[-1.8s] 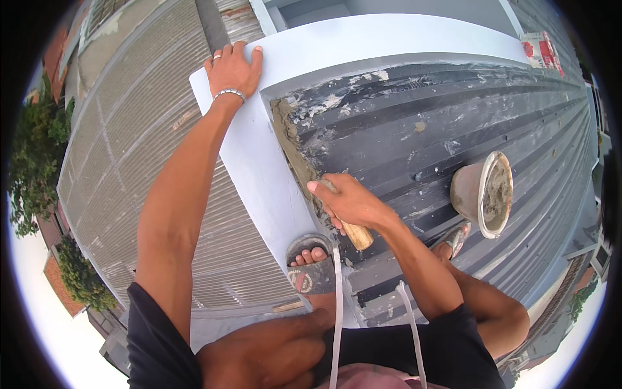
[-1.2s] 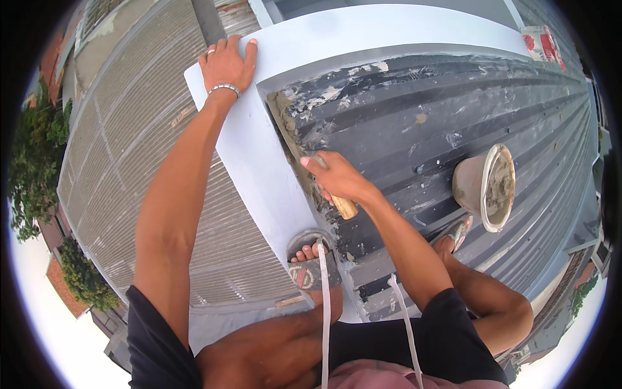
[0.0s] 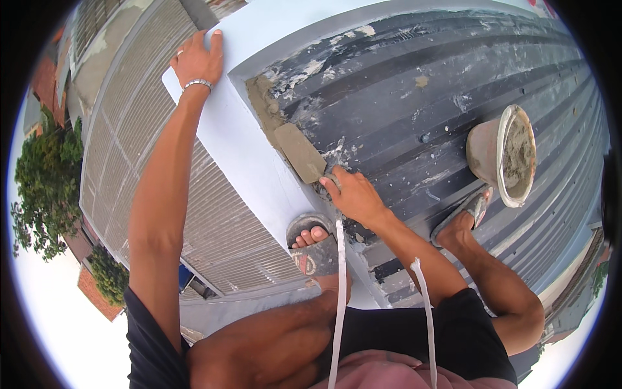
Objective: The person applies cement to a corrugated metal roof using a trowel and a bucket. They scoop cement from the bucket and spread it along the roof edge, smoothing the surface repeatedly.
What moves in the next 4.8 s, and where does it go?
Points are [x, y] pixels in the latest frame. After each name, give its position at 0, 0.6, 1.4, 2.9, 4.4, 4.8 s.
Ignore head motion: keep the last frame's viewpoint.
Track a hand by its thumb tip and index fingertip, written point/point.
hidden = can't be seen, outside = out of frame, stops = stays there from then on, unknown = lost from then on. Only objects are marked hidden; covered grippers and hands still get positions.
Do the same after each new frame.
cement trowel with wooden handle: [313, 173] [310, 170] [318, 178] [324, 120] [293, 116] [296, 113]
right hand: [324, 182]/[335, 178] [317, 174]/[330, 175] [325, 178]/[334, 191] [341, 112]/[340, 131] [295, 121]/[303, 108] [297, 120]/[305, 104]

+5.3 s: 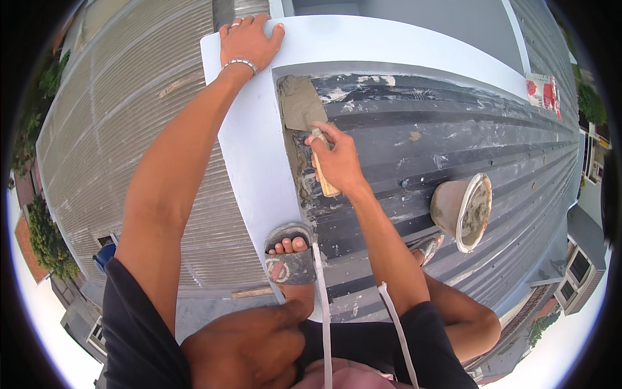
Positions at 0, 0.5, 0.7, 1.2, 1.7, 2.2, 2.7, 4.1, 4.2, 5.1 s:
cement trowel with wooden handle: [311, 126] [402, 193] [476, 239] [490, 242] [339, 179] [306, 158] [301, 151] [303, 141] [304, 145] [305, 201]
left hand: [279, 27]/[264, 18] [278, 27]/[261, 19] [266, 25]/[248, 19] [268, 21]/[248, 18] [275, 27]/[255, 21] [274, 31]/[256, 24] [272, 34]/[258, 28] stops
right hand: [310, 139]/[313, 126] [403, 224]/[407, 198] [460, 274]/[475, 254] [475, 268]/[487, 258] [363, 197]/[346, 197] [319, 165]/[304, 177] [307, 157]/[303, 170] [312, 141]/[308, 159] [314, 147]/[309, 165] [325, 212]/[319, 214]

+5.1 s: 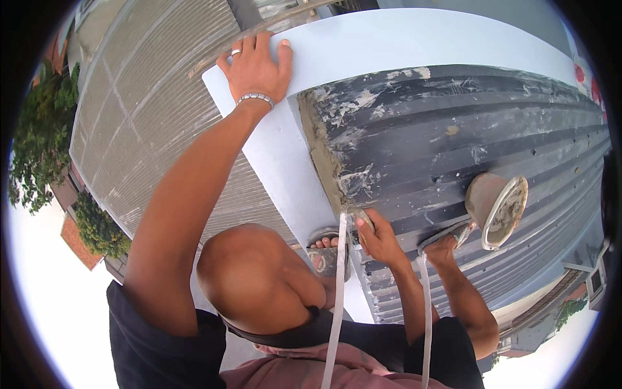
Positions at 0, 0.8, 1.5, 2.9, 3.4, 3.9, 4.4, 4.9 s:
cement trowel with wooden handle: [340, 206] [347, 211] [328, 166] [334, 160] [340, 201] [339, 205] [340, 197] [337, 189]
left hand: [283, 45]/[266, 36] [282, 34]/[260, 26] [266, 91]/[255, 69] [266, 92]/[260, 69] unknown
right hand: [357, 219]/[354, 216] [360, 220]/[358, 219] [340, 173]/[338, 171] [346, 169]/[347, 173] [352, 210]/[354, 207] [354, 217]/[355, 213] [352, 206]/[354, 204] [350, 201]/[354, 201]

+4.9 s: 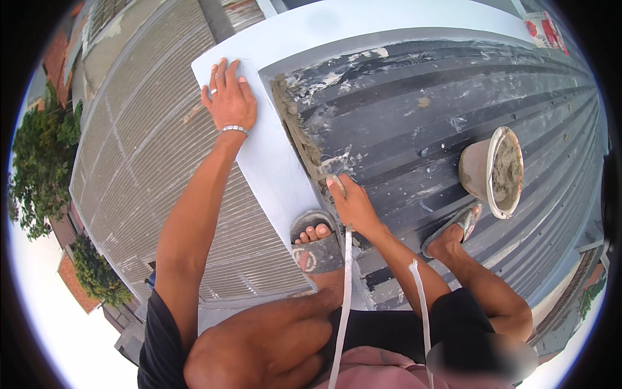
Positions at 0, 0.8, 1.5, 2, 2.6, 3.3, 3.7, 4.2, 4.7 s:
cement trowel with wooden handle: [317, 176] [324, 189] [314, 167] [320, 173] [325, 192] [326, 205] [341, 196] [329, 203] [338, 182]
right hand: [332, 184]/[338, 190] [341, 196]/[344, 206] [330, 173]/[335, 182] [337, 178]/[340, 193] [342, 196]/[346, 203] [342, 214]/[347, 216] [355, 207]/[358, 219] [344, 209]/[350, 209] [356, 192]/[362, 198]

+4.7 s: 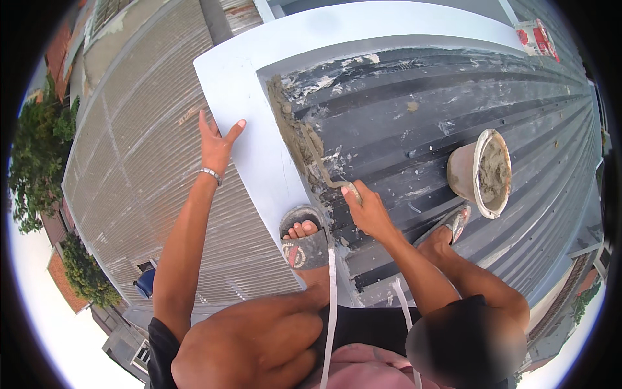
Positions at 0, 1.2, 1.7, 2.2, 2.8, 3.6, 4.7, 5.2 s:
cement trowel with wooden handle: [328, 180] [310, 176] [329, 184] [317, 191] [322, 174] [288, 121] [291, 127] [311, 153]
left hand: [242, 120]/[202, 112] [265, 164]/[241, 151] [264, 164]/[239, 151] [265, 164]/[240, 151] [263, 161]/[243, 153] [263, 164]/[242, 157] [259, 161]/[243, 155] [257, 162]/[244, 157]
right hand: [345, 189]/[351, 196] [324, 182]/[330, 187] [348, 189]/[354, 202] [330, 195]/[336, 205] [338, 181]/[347, 194] [301, 123]/[304, 143] [305, 131]/[313, 139] [329, 159]/[332, 166]

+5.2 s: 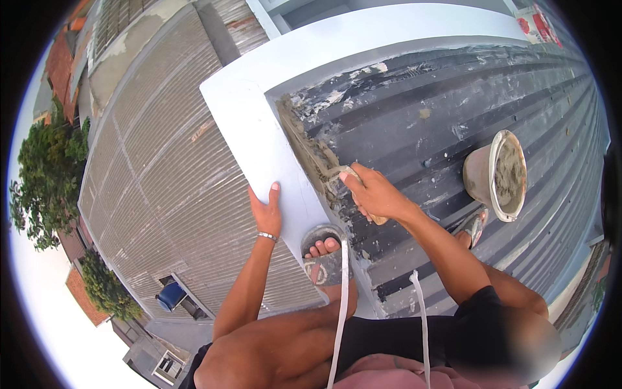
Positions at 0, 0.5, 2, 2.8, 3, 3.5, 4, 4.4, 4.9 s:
cement trowel with wooden handle: [327, 172] [304, 144] [321, 174] [336, 193] [332, 188] [361, 226] [341, 227] [352, 215] [413, 245]
left hand: [274, 183]/[261, 178] [278, 182]/[262, 176] [256, 185]/[250, 182] [256, 186]/[251, 180] [256, 185]/[252, 179] [256, 186]/[249, 182] [264, 180]/[261, 176] [276, 178]/[263, 176] [275, 182]/[248, 175]
right hand: [344, 177]/[348, 183] [320, 146]/[328, 149] [337, 179]/[344, 188] [355, 197]/[361, 207] [349, 191]/[354, 198] [376, 226]/[385, 234] [359, 230]/[365, 238] [369, 221]/[375, 230] [435, 244]/[443, 250]

